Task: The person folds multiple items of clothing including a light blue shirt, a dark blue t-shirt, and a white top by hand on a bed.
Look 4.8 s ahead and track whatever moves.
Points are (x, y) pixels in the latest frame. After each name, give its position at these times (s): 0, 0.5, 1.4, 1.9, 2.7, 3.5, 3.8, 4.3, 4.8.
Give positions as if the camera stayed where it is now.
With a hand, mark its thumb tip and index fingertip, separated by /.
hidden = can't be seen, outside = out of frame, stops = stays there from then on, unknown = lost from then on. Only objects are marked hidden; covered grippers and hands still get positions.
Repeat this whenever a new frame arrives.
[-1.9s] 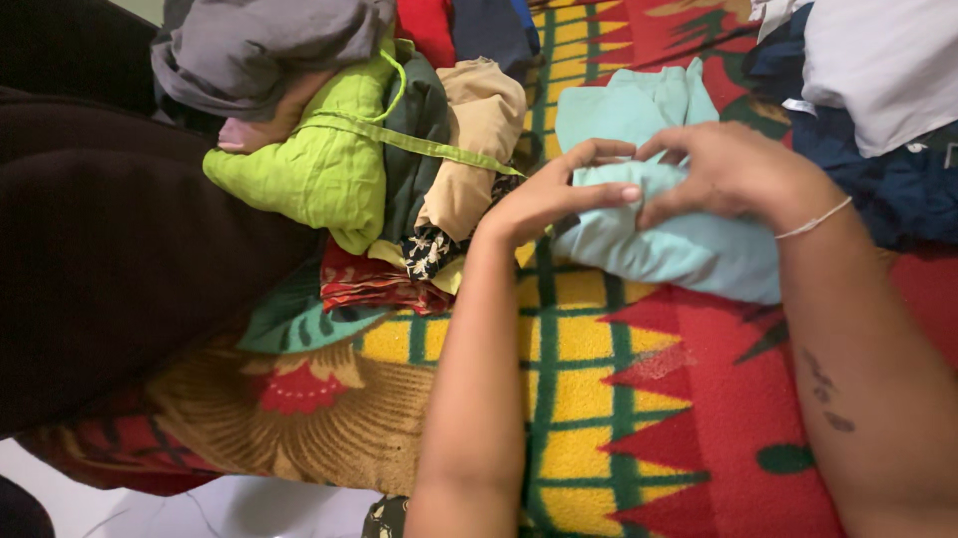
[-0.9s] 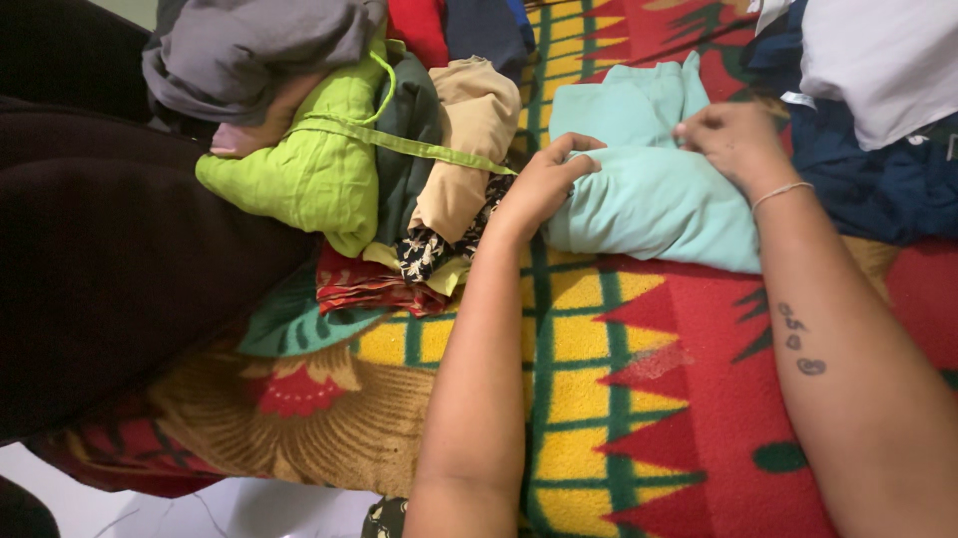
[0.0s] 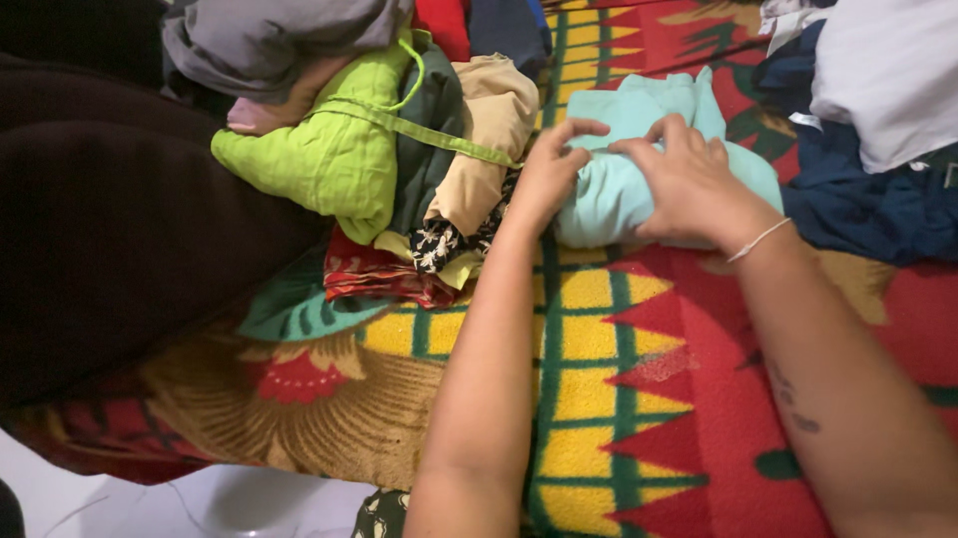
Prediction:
light blue shirt: (656, 167) (662, 212) (649, 183) (659, 178) (661, 129) (699, 112) (680, 138) (649, 183) (635, 187)
left hand: (585, 159)/(603, 139) (599, 106)/(637, 131) (608, 133)/(593, 120) (590, 127)/(585, 117) (619, 152)/(556, 87) (558, 122)/(556, 92) (578, 109)/(559, 73) (626, 122)/(602, 76) (618, 143)/(612, 106)
right hand: (638, 238)/(616, 146) (671, 205)/(647, 151) (643, 132)/(642, 129) (673, 129)/(682, 117) (669, 132)/(701, 57) (803, 56)/(796, 51) unknown

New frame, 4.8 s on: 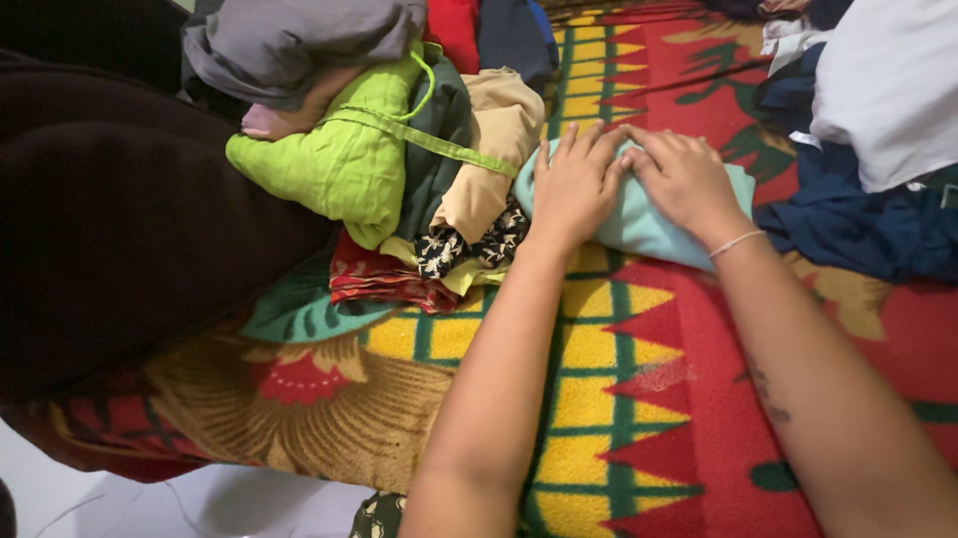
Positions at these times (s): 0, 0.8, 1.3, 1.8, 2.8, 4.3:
light blue shirt: (641, 202) (657, 224) (689, 138) outside outside outside
left hand: (625, 161)/(619, 125) (631, 156)/(614, 129) (631, 139)/(608, 92) (558, 101)/(566, 72) (608, 155)/(600, 119) (866, 272)/(867, 204)
right hand: (632, 156)/(633, 130) (657, 185)/(655, 199) (745, 112)/(727, 120) outside (505, 53)/outside outside

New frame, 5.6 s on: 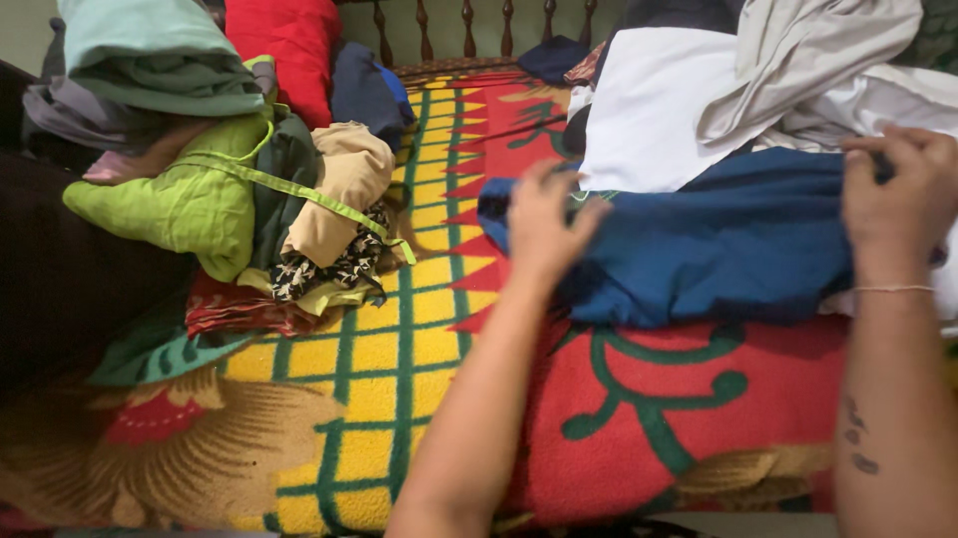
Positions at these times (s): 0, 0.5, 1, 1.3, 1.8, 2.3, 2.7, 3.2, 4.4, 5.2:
dark blue printed t-shirt: (696, 239) (719, 237) (459, 202) (492, 176) (529, 173) (475, 215) (451, 203) (437, 188) (432, 171) (478, 169)
heap of white and grey clothes: (771, 105) (771, 105) (771, 105) (774, 154) (778, 154) (766, 151) (634, 152) stops
left hand: (597, 211)/(574, 178) (616, 205)/(609, 206) (403, 181)/(408, 186) (528, 187)/(508, 193) (546, 201)/(526, 199) (502, 232)/(461, 203) (477, 225)/(459, 215) (425, 183)/(426, 183) (462, 208)/(443, 187) (445, 205)/(453, 202)
right hand: (863, 173)/(857, 157) (882, 158)/(867, 160) unknown

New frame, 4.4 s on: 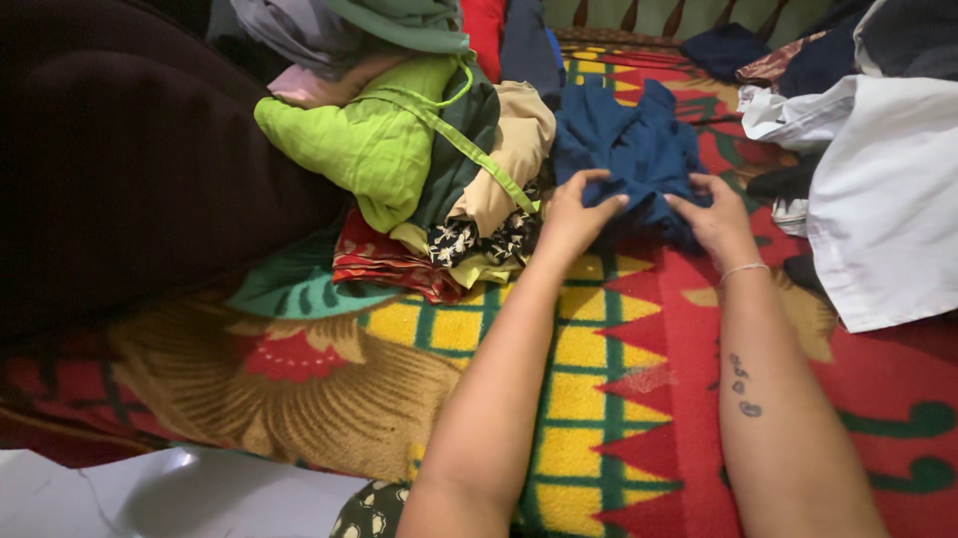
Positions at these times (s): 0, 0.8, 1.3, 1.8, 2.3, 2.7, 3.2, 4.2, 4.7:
dark blue printed t-shirt: (629, 157) (688, 168) (676, 199) (668, 246) (673, 254) (747, 236) (787, 270) (748, 173) (729, 198)
left hand: (623, 200)/(598, 172) (613, 194)/(619, 193) (635, 183)/(658, 169) (633, 212)/(613, 165) (608, 238)/(576, 170) (653, 262)/(647, 199) (706, 262)/(724, 230) (604, 236)/(599, 178) (592, 167)/(601, 175)
right hand: (667, 198)/(689, 177) (837, 170)/(858, 153) (709, 202)/(723, 187) (712, 180)/(781, 155) (738, 172)/(777, 140) (901, 139)/outside (746, 154)/(787, 105) (935, 200)/(943, 193) (888, 191)/(888, 172)

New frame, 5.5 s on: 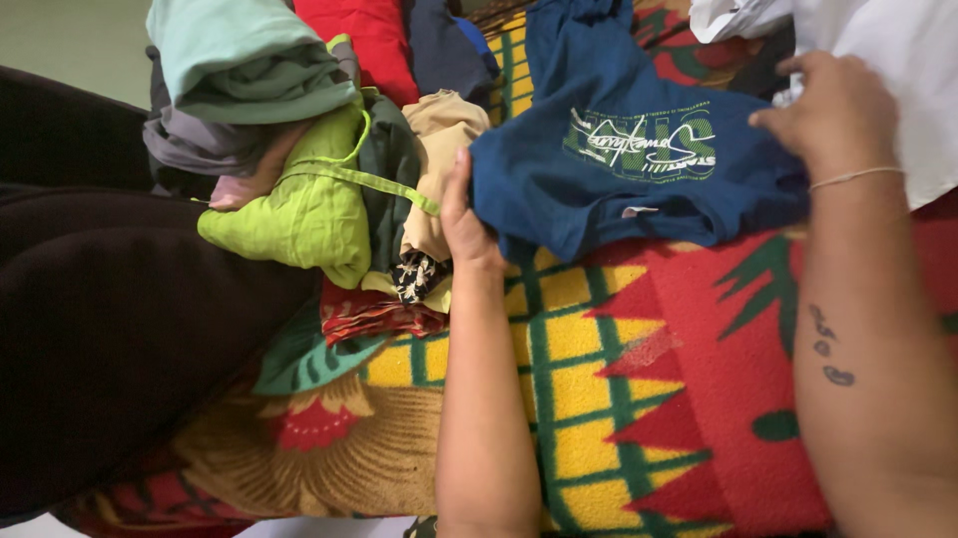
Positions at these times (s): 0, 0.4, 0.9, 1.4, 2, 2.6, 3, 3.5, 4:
dark blue printed t-shirt: (636, 149) (632, 152) (620, 150) (624, 151) (668, 139) (602, 181) (597, 179) (578, 182) (583, 186)
left hand: (457, 154)/(477, 146) (532, 170)/(530, 182) (562, 182)/(513, 168) (556, 178)/(533, 157) (478, 156)/(521, 140) (515, 160)/(545, 182) (532, 167)/(543, 181) (478, 148)/(527, 168) (504, 159)/(527, 165)
right hand: (754, 127)/(790, 78) (719, 105)/(726, 72) (753, 68)/(751, 46) (736, 82)/(734, 78) (892, 14)/(848, 27) (612, 112)/(603, 160) (606, 109)/(569, 126) (648, 65)/(573, 70) (554, 158)/(508, 146)

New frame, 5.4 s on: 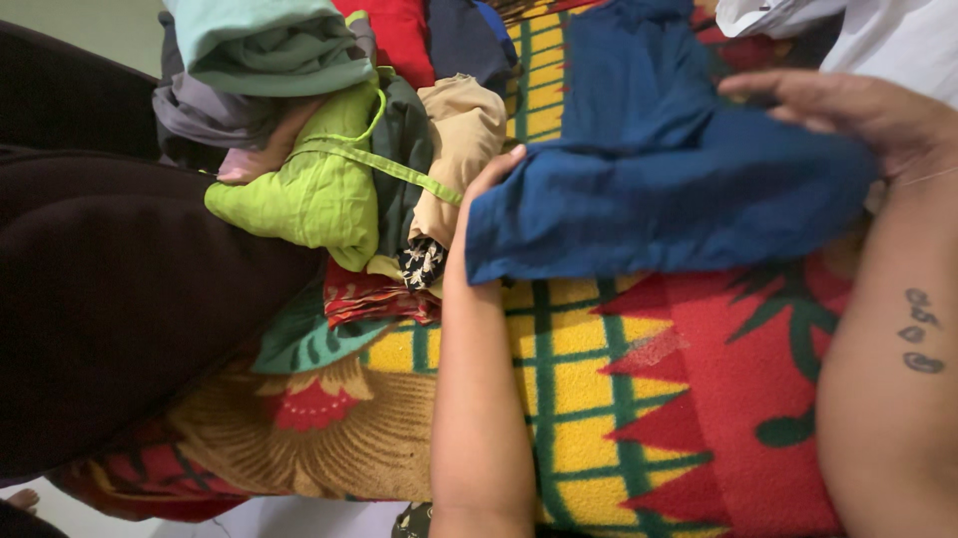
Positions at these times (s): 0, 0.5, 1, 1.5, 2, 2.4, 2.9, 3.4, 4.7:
dark blue printed t-shirt: (659, 172) (653, 181) (680, 194) (692, 232) (696, 233) (703, 232) (681, 214) (670, 227) (675, 212)
left hand: (515, 148)/(543, 157) (546, 186)/(540, 154) (541, 195)/(567, 153) (597, 208)/(590, 206) (641, 217)/(608, 180) (619, 213)/(613, 201) (545, 173)/(549, 176) (579, 180)/(586, 177) (676, 265)/(667, 233)
right hand: (774, 91)/(732, 92) (686, 164)/(699, 122) (770, 149)/(724, 98) (729, 140)/(769, 121) (693, 110)/(704, 72) (730, 116)/(774, 92) (768, 68)/(792, 49) (730, 79)/(707, 107) (739, 107)/(759, 113)

